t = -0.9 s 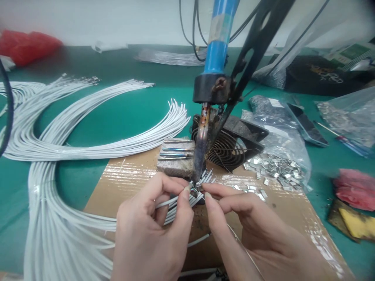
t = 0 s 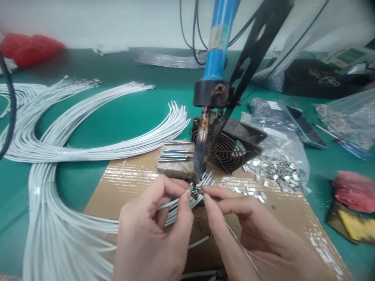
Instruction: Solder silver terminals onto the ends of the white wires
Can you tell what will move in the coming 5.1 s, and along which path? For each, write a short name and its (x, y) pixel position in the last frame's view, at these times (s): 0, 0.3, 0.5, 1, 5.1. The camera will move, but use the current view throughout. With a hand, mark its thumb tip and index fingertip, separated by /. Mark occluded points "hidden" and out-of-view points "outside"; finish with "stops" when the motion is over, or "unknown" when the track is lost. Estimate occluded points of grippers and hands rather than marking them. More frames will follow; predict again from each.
thin solder wire: (241, 246) (241, 244) (241, 245) (240, 244) (292, 264)
left hand: (187, 196)/(189, 207) (188, 195)/(191, 207) (188, 194)/(191, 208) (187, 195)/(190, 206) (238, 269)/outside
right hand: (206, 207)/(209, 217) (207, 206)/(207, 214) (208, 207)/(207, 214) (206, 202)/(208, 214) (240, 203)/(239, 207)

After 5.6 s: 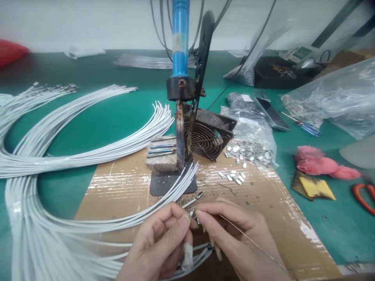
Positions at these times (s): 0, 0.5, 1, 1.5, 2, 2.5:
thin solder wire: (249, 238) (249, 239) (249, 239) (248, 240) (254, 245) (254, 244)
white wire: (174, 226) (176, 226) (176, 227) (177, 229) (178, 233) (179, 237)
silver terminal: (195, 215) (197, 214) (198, 215) (199, 219) (200, 225) (203, 236)
left hand: (196, 212)/(191, 232) (199, 210)/(185, 236) (200, 211)/(187, 235) (200, 214)/(186, 241) unknown
right hand: (195, 211)/(187, 215) (197, 214)/(191, 215) (197, 213)/(191, 218) (198, 218)/(191, 219) (200, 225)/(193, 223) (193, 237)/(192, 215)

